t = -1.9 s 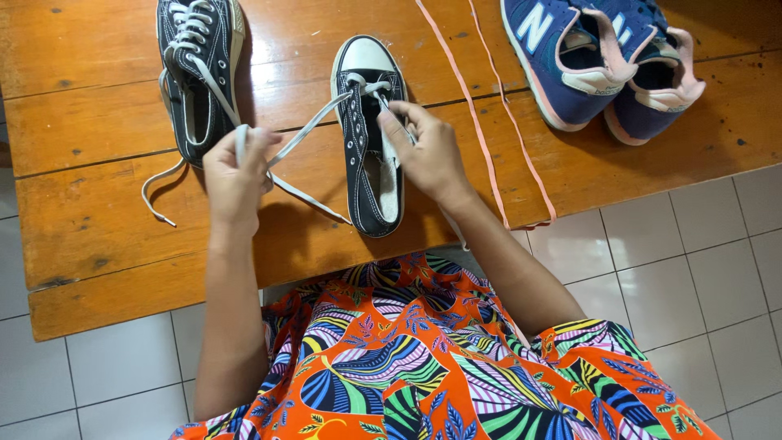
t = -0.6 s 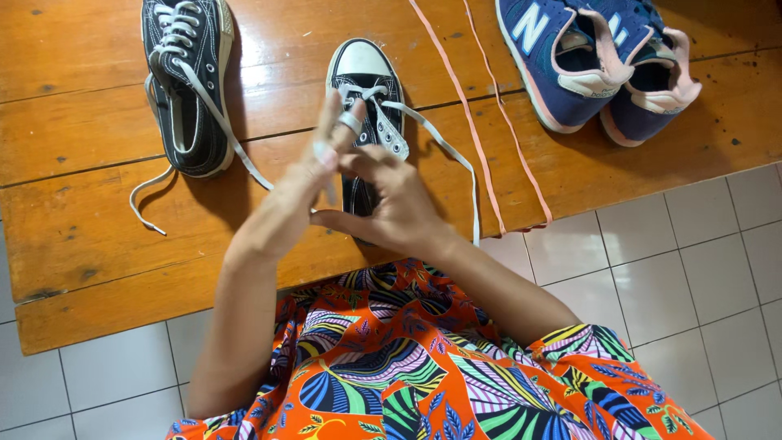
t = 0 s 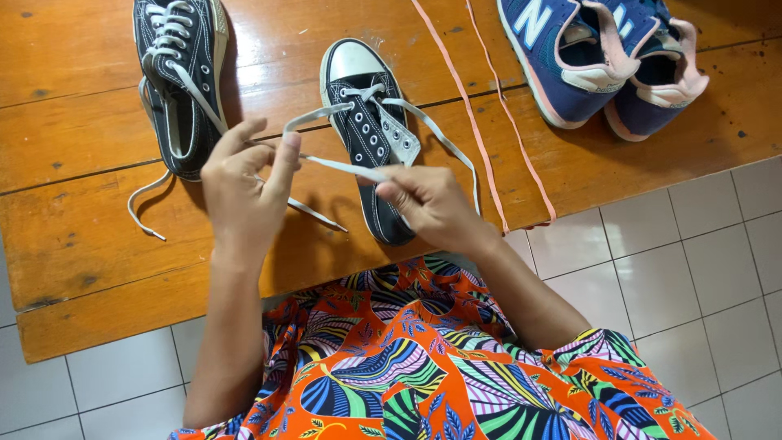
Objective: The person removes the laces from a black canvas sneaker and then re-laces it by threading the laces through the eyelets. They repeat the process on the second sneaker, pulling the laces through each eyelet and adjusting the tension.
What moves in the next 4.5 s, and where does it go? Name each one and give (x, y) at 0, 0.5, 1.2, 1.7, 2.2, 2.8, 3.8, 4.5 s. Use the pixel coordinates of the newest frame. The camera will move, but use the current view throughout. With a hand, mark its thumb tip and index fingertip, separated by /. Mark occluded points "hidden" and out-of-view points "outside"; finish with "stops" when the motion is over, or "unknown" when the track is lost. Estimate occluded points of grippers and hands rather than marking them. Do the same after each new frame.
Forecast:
white shoelace: (336, 165) (312, 118) (319, 119) (324, 118) (360, 102) stops
left hand: (294, 144)/(288, 156) (352, 168)/(367, 143) (378, 175)/(380, 167) (359, 150)/(369, 138) (357, 123)/(359, 112) (365, 119)/(367, 110) (379, 110)/(375, 103) (383, 114)/(382, 109)
right hand: (377, 189)/(365, 174) (382, 197)/(398, 199) (385, 178)/(389, 173) (386, 113)/(397, 117) (384, 122)/(387, 116) (383, 124)/(386, 115) (403, 117)/(391, 112) (404, 118)/(390, 108)

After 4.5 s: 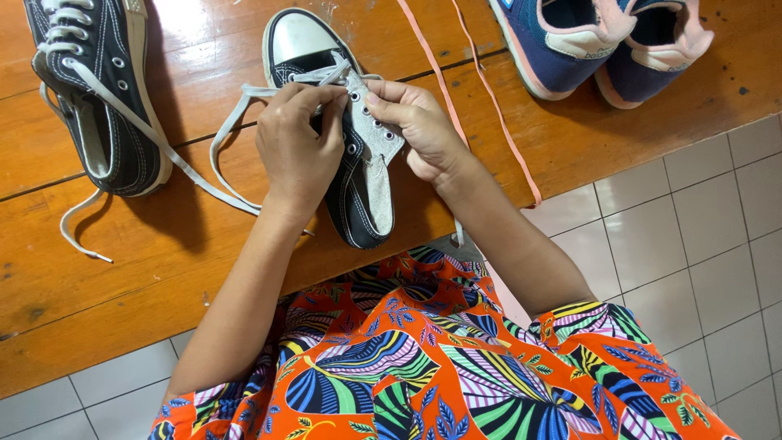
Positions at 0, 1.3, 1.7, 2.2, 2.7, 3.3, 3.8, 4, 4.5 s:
black canvas sneaker: (342, 130) (340, 135) (340, 136) (333, 131) (330, 133) (316, 128) (302, 122) stops
white shoelace: (315, 77) (313, 82) (320, 81) (388, 112) (440, 97) (401, 131) (385, 133) (386, 117) (333, 74)
left hand: (341, 96)/(339, 90) (341, 106)/(344, 95) (341, 111)/(342, 99) (356, 129)/(317, 86) (358, 150)/(313, 95) (289, 135)/(255, 78) (282, 128)/(249, 72) (297, 125)/(268, 73) (305, 124)/(277, 73)
right hand: (368, 98)/(352, 87) (369, 89)/(354, 94) (353, 94)/(349, 94) (475, 63)/(462, 73) (584, 89)/(552, 93) (456, 172)/(452, 168) (425, 155)/(417, 152) (433, 102)/(446, 88) (338, 85)/(343, 80)

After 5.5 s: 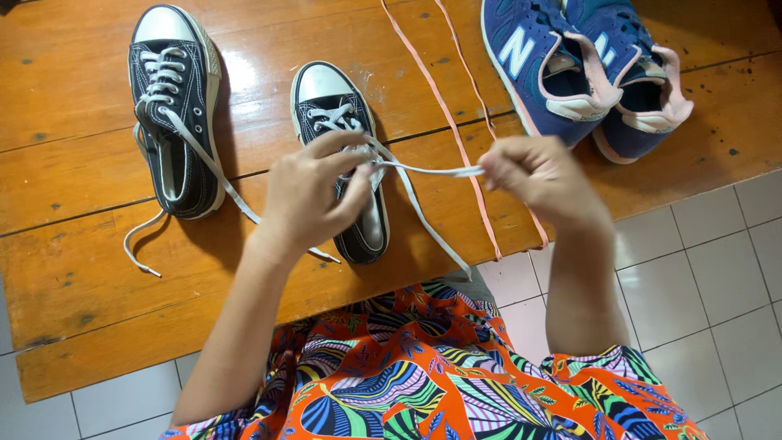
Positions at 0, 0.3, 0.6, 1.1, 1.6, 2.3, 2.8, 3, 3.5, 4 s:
black canvas sneaker: (338, 137) (338, 137) (338, 137) (338, 137) (338, 137) (333, 138) (328, 141) (326, 140) (323, 142) (326, 149)
white shoelace: (415, 169) (416, 185) (431, 179) (423, 175) (374, 167) (332, 122) (320, 114) (319, 112) (291, 126) (305, 156)
left hand: (373, 174)/(371, 153) (414, 196)/(417, 180) (396, 193)/(396, 190) (387, 190)/(387, 188) (323, 137)/(309, 144) (317, 144)/(306, 130) (293, 157)/(309, 138) (288, 137)/(305, 133) (237, 121)/(252, 123) (283, 190)/(279, 213)
right hand: (484, 160)/(485, 182) (435, 175)/(433, 200) (520, 128)/(506, 154) (556, 95)/(533, 108) (408, 104)/(401, 102) (340, 129)/(343, 126) (319, 132)/(324, 130) (321, 129)/(324, 124) (334, 142)/(323, 95) (349, 184)/(366, 73)

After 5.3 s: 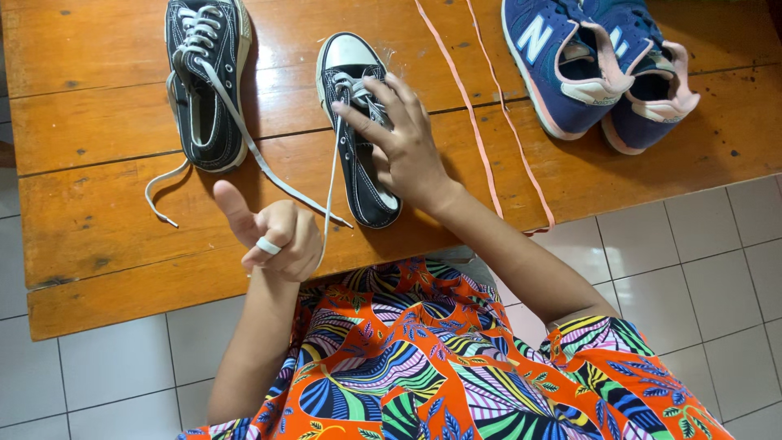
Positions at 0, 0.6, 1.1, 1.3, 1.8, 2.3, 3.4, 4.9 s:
white shoelace: (332, 177) (338, 169) (323, 160) (353, 144) (357, 180) (337, 181) (333, 125) (353, 94)
left hand: (211, 183)/(246, 260) (210, 126)/(259, 169) (312, 174)/(355, 147) (338, 183)/(356, 152) (357, 194)/(370, 196) (312, 166)/(316, 186) (380, 179)/(382, 159) (370, 118)/(368, 116)
right hand: (377, 138)/(335, 108) (324, 210)/(328, 199) (341, 204)/(379, 150) (371, 187)/(416, 147) (350, 207)/(372, 186) (379, 190)/(365, 175) (378, 157)/(377, 115) (387, 126)/(372, 122)

